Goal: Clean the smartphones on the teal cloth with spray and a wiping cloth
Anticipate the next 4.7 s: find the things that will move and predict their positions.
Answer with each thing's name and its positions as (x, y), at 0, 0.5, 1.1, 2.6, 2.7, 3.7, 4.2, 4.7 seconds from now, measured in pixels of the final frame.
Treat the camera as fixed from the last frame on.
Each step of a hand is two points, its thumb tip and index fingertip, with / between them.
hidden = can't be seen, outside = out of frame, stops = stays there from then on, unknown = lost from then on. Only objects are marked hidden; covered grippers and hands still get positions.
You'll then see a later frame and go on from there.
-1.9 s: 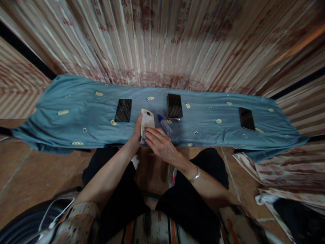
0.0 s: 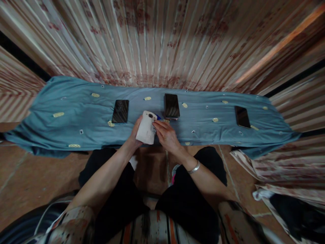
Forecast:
light grey wiping cloth: (154, 126) (150, 131) (145, 136) (150, 127) (146, 132) (145, 137) (151, 118) (155, 117)
right hand: (156, 129)/(149, 124) (154, 133)/(145, 128) (150, 138)/(140, 133) (152, 130)/(145, 125) (149, 134)/(140, 128) (148, 139)/(140, 133) (154, 125)/(147, 118) (160, 119)/(153, 114)

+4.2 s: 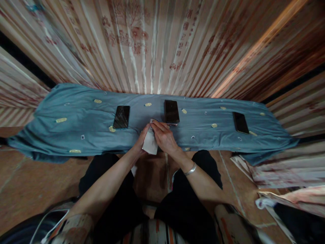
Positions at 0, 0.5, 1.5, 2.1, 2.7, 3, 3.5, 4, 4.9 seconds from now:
white smartphone: (150, 138) (152, 137) (148, 132) (146, 130) (150, 127) (151, 126) (161, 119) (166, 120) (172, 117)
light grey wiping cloth: (152, 124) (155, 123) (155, 131) (152, 140) (146, 139) (150, 135) (165, 132) (170, 136) (172, 135)
left hand: (149, 126)/(155, 124) (150, 125)/(157, 128) (144, 120)/(151, 123) (140, 120)/(151, 123) (149, 121)/(154, 122) (153, 124)/(156, 124) (155, 115)/(159, 117) (163, 117)/(162, 114) (168, 118)/(167, 113)
right hand: (154, 131)/(148, 124) (160, 125)/(154, 119) (158, 133)/(151, 128) (156, 142)/(148, 136) (148, 143)/(142, 137) (150, 139)/(146, 133) (167, 130)/(163, 124) (175, 128)/(172, 125) (178, 127)/(177, 128)

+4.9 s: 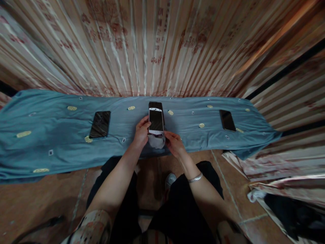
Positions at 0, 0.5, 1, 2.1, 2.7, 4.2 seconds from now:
light grey wiping cloth: (157, 141) (157, 140) (159, 138) (146, 137) (125, 139) (124, 141)
clear spray bottle with blue cap: hidden hidden hidden hidden (141, 134) (132, 143)
left hand: (152, 122)/(150, 117) (153, 122)/(150, 116) (153, 128)/(152, 115) (142, 130)/(148, 134) (125, 137)/(123, 137) (125, 146)/(129, 139)
right hand: (163, 131)/(162, 132) (161, 127)/(160, 129) (161, 126)/(160, 128) (149, 125)/(147, 125) (143, 139)/(142, 133) (132, 147)/(127, 134)

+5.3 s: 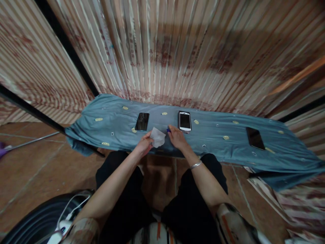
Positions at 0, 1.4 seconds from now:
light grey wiping cloth: (157, 138) (163, 134)
left hand: (156, 142)/(159, 132) (147, 130)/(138, 118)

